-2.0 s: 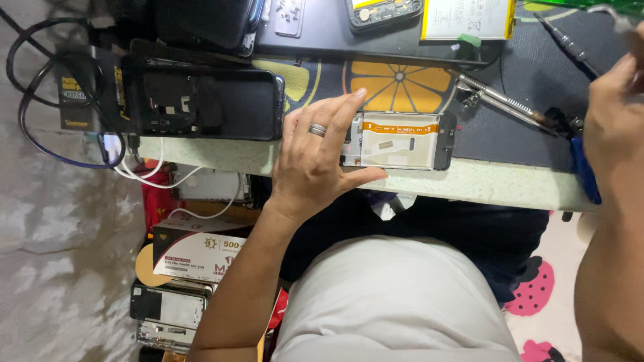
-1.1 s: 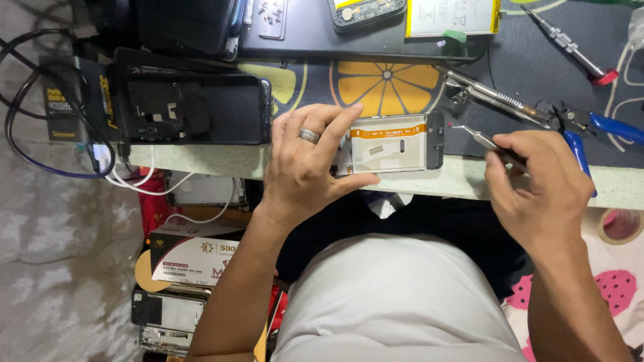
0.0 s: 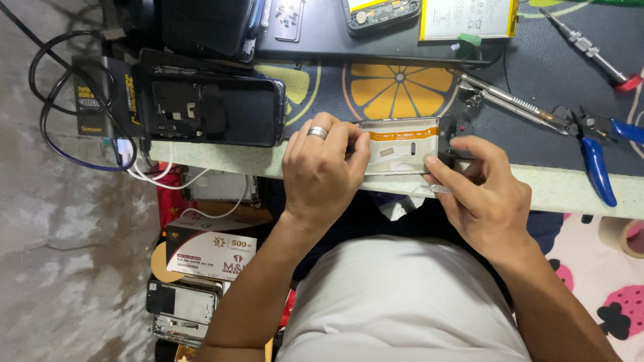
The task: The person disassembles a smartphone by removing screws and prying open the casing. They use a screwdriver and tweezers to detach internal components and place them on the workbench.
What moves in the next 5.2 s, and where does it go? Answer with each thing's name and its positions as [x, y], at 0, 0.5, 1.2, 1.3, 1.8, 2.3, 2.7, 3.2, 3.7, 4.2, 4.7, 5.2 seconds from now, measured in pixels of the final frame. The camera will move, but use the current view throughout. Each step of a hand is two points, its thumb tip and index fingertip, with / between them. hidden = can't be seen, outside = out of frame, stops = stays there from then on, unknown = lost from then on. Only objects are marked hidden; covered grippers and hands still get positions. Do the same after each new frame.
opened smartphone with orange flex cable: [380, 148] [383, 147] [393, 147] [394, 146] [396, 146] [393, 146] [398, 147] stops
curved metal tweezers: [461, 191] [458, 191] [454, 192] [455, 192] [457, 193] [458, 192] [485, 175] [510, 185] [483, 188] stops
left hand: [363, 133]/[354, 141] [372, 134]/[363, 142] [381, 129]/[380, 137] [384, 129]/[386, 138] [374, 124]/[385, 130] [370, 126]/[358, 116] [422, 170]/[428, 118] [425, 173]/[425, 121] stops
right hand: [440, 185]/[430, 158] [441, 186]/[429, 159] [443, 186]/[429, 160] [442, 186]/[430, 160] [444, 188]/[433, 160] [447, 186]/[435, 160] [457, 179]/[459, 149] [500, 181]/[512, 169] [483, 198]/[488, 190] [483, 194]/[489, 187] [485, 196]/[489, 187] [479, 187]/[485, 185]

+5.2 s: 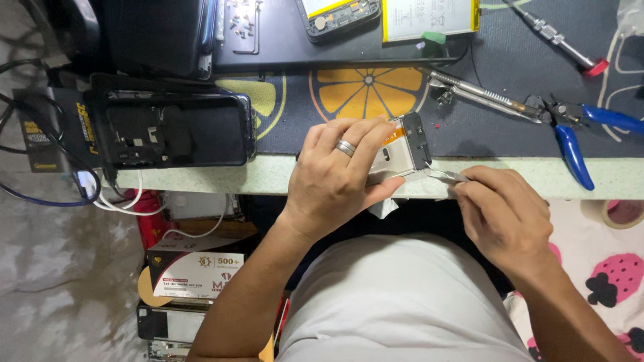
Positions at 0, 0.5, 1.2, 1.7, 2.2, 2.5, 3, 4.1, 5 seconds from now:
opened smartphone with orange flex cable: [371, 154] [371, 155] [370, 156] [371, 164] [375, 176] [375, 177] [376, 177] [376, 176] [382, 172]
curved metal tweezers: [463, 181] [461, 180] [455, 191] [464, 181] [478, 169] [477, 171] [471, 172] [479, 172] [483, 170]
left hand: [399, 178]/[391, 124] [400, 178]/[390, 122] [399, 178]/[391, 123] [399, 190]/[399, 144] [400, 195]/[405, 171] [403, 195]/[404, 174] [403, 197]/[407, 174] [404, 199]/[404, 171] [409, 202]/[394, 142]
right hand: [458, 184]/[462, 182] [454, 186]/[458, 183] [463, 213]/[441, 190] [472, 197]/[458, 185] [476, 175]/[480, 164] [476, 175]/[483, 171] [467, 172]/[475, 168] [476, 176]/[484, 172] [478, 176]/[483, 169]

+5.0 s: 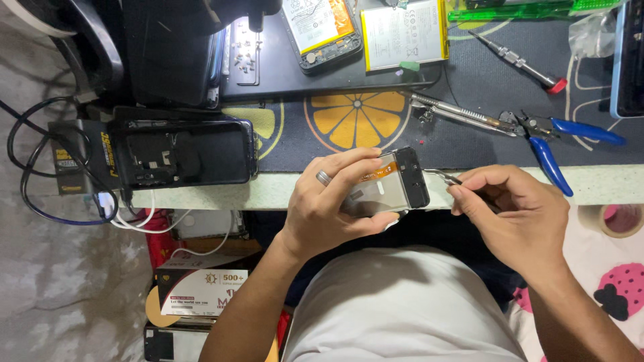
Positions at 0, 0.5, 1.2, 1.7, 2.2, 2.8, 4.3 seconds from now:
opened smartphone with orange flex cable: [368, 188] [370, 188] [365, 182] [365, 181] [363, 182] [359, 180] [361, 176]
curved metal tweezers: [463, 184] [460, 188] [448, 169] [442, 161] [435, 157] [450, 162] [462, 197]
left hand: [394, 214]/[376, 161] [393, 211]/[377, 161] [395, 197]/[381, 158] [394, 195]/[382, 159] [395, 196]/[378, 152] [392, 194]/[374, 153] [390, 194]/[376, 150]
right hand: [459, 190]/[463, 183] [455, 192]/[461, 186] [409, 181]/[427, 173] [407, 175]/[427, 174] [404, 175]/[423, 173] [457, 173]/[446, 152] [456, 198]/[466, 183]

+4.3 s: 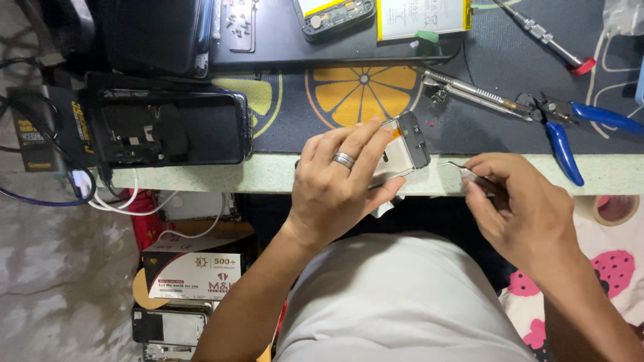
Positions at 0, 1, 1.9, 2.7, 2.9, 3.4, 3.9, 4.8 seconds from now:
opened smartphone with orange flex cable: [369, 155] [344, 140] [347, 140] stops
curved metal tweezers: [481, 181] [482, 121] [469, 119] stops
silver craft knife: [477, 92] [477, 82] [510, 161] [509, 156] [509, 155] [509, 156] [505, 155] [439, 211]
left hand: [398, 175]/[389, 126] [364, 167]/[337, 123] [365, 168]/[338, 122] [367, 171]/[341, 123] [367, 171]/[341, 123] [368, 172]/[342, 121] [369, 174]/[339, 121] [368, 173]/[337, 120]
right hand: [468, 182]/[480, 166] [490, 92]/[494, 91] [471, 153]/[476, 147] [453, 163]/[457, 154] [452, 161]/[456, 153] [454, 163]/[456, 155] [454, 167]/[443, 159] [424, 198]/[421, 192]

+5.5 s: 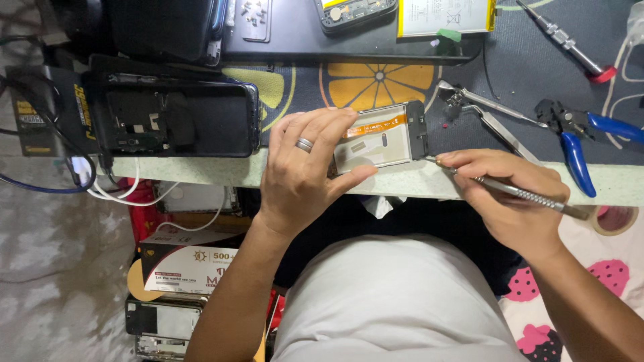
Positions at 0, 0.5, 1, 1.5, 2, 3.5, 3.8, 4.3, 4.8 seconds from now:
silver craft knife: [508, 188] [519, 167] [517, 154] [492, 204] [453, 223] [517, 168] [509, 185] [470, 214] [448, 213]
left hand: [379, 171]/[350, 117] [379, 171]/[352, 115] [379, 172]/[350, 115] [377, 172]/[348, 113] [379, 170]/[349, 115] [404, 163]/[395, 97] [400, 165]/[394, 96] [401, 166]/[393, 99] [406, 166]/[396, 98]
right hand: [460, 176]/[459, 169] [464, 167]/[460, 161] [456, 161]/[453, 157] [450, 182]/[449, 177] [436, 187]/[435, 192] [467, 169]/[461, 159] [464, 176]/[455, 169] [446, 193]/[442, 186] [434, 191]/[438, 189]

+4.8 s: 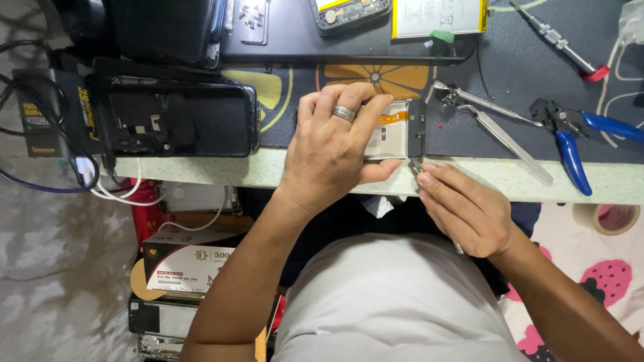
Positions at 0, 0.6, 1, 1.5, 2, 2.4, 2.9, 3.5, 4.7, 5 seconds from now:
opened smartphone with orange flex cable: [360, 130] [362, 147] [362, 149] [362, 145] [364, 145] [366, 145] [366, 141] [360, 139] stops
silver craft knife: [439, 209] [440, 207] [441, 205] [442, 204] [441, 202] [443, 203] [551, 206] [529, 63] [519, 79] [519, 79]
red-capped precision screwdriver: [557, 40] [557, 40] [557, 40] [557, 40] [557, 40] [557, 40] [557, 40] [557, 40] [452, 124] [449, 124]
left hand: [397, 165]/[385, 98] [393, 166]/[366, 108] [396, 165]/[365, 108] [397, 164]/[360, 104] [398, 163]/[362, 107] [400, 162]/[362, 109] [395, 159]/[366, 104] stops
right hand: [425, 188]/[428, 186] [427, 186]/[431, 177] [429, 185]/[432, 181] [430, 185]/[434, 181] [430, 184]/[434, 180] [430, 184]/[436, 180] [518, 167]/[527, 159] [528, 76]/[546, 69] [444, 126]/[469, 98] [442, 132]/[460, 108]

